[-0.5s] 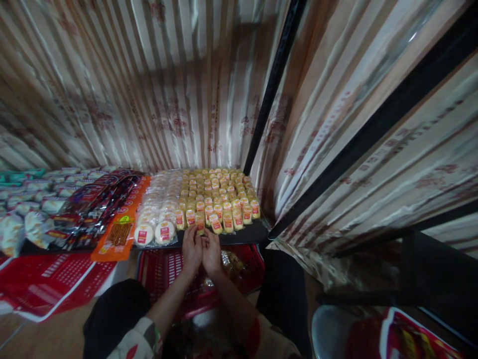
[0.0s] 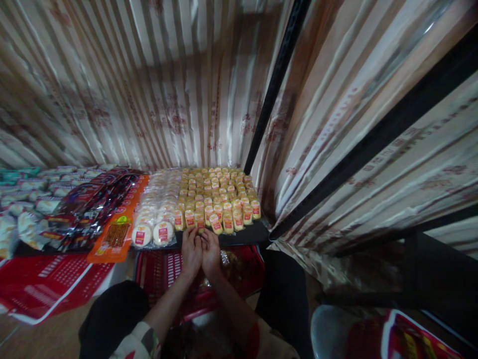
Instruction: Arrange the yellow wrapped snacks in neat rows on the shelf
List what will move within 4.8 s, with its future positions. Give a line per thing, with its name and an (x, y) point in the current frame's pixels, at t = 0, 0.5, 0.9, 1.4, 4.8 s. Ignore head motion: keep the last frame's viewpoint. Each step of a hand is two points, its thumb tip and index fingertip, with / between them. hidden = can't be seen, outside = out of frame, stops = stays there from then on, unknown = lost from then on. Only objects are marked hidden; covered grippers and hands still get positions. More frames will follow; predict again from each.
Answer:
left hand: (196, 237)/(199, 229) (198, 237)/(200, 228) (199, 235)/(201, 227) (199, 234)/(199, 223) (210, 274)/(207, 270)

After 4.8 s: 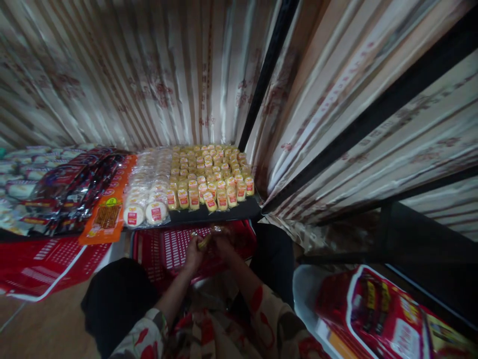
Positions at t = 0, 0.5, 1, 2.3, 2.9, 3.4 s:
yellow wrapped snack with red label: (204, 242) (209, 244) (214, 238) (252, 195) (255, 193) (252, 190)
left hand: (205, 247)/(203, 244) (207, 250)/(212, 247) (207, 244)/(212, 237) (249, 199)/(255, 190) (252, 193)/(255, 185) unknown

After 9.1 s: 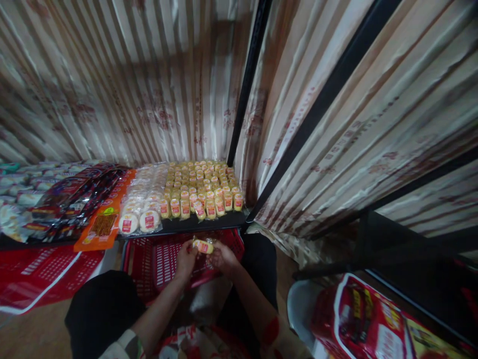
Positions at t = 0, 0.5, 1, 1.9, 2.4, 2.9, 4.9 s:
yellow wrapped snack with red label: (203, 246) (214, 233) (229, 215) (231, 207) stops
left hand: (197, 246)/(196, 241) (211, 232)/(211, 224) (226, 213)/(229, 206) (230, 203)/(232, 197) (230, 209)/(233, 204) (230, 221)/(237, 218) unknown
right hand: (213, 244)/(209, 246) (222, 233)/(219, 236) (233, 227)/(233, 215) (234, 226)/(232, 213) (233, 227)/(230, 214) (234, 225)/(229, 219) unknown

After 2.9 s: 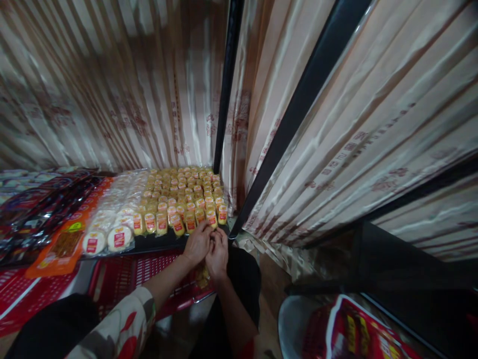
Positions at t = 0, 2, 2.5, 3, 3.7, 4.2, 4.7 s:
yellow wrapped snack with red label: hidden hidden hidden hidden (164, 266) (160, 241) (162, 231)

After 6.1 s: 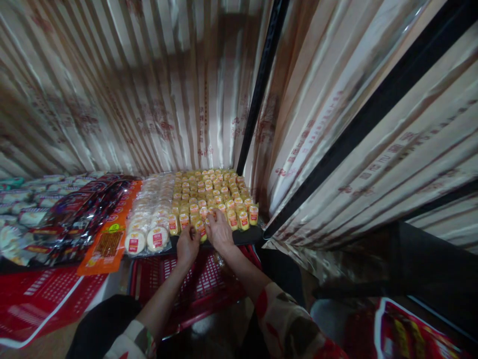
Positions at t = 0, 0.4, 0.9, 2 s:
yellow wrapped snack with red label: (200, 230) (203, 228) (204, 225) (213, 224)
yellow wrapped snack with red label: (211, 219) (213, 224) (213, 224) (223, 222)
right hand: (207, 225)/(206, 218) (214, 221)/(208, 217) (218, 223)/(212, 217) (220, 238)/(213, 230)

